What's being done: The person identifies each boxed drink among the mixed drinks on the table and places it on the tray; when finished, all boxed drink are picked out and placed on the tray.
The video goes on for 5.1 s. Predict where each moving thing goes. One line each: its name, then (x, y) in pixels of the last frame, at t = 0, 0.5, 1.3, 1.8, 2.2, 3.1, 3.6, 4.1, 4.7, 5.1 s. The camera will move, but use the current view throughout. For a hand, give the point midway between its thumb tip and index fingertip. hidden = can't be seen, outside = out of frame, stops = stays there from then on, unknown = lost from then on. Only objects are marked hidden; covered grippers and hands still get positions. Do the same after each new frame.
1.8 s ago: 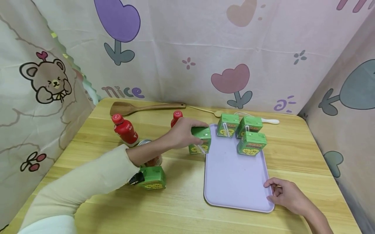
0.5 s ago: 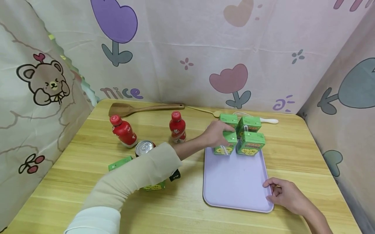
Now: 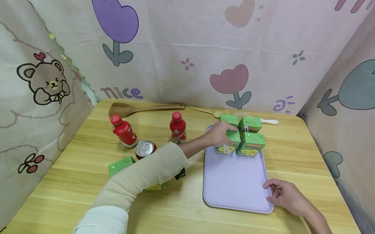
green juice box: (121, 165) (121, 165) (121, 165) (121, 165) (121, 165) (123, 172) (118, 170) (110, 166) (113, 159) (131, 157)
left hand: (234, 139) (235, 137) (184, 138) (129, 149) (121, 164) (121, 166) (116, 161) (110, 154) (110, 143) (129, 137)

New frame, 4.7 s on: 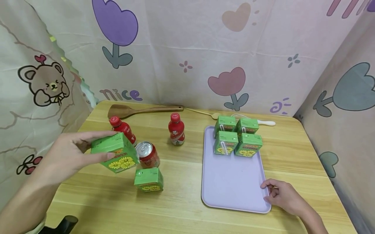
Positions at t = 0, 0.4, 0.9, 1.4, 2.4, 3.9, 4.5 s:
green juice box: (115, 153) (133, 147) (165, 141) (199, 141) (244, 158) (255, 163) (252, 164)
left hand: (109, 143) (128, 137) (165, 132) (202, 132) (252, 154) (262, 160) (251, 152)

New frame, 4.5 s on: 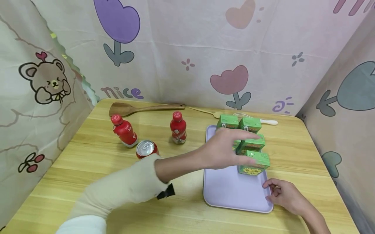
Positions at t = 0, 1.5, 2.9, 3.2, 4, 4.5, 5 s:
green juice box: hidden (151, 177) (158, 176) (166, 170) (191, 161) (209, 160) (223, 158)
left hand: (255, 152) (157, 175) (161, 172) (169, 167) (197, 157) (214, 156) (228, 153)

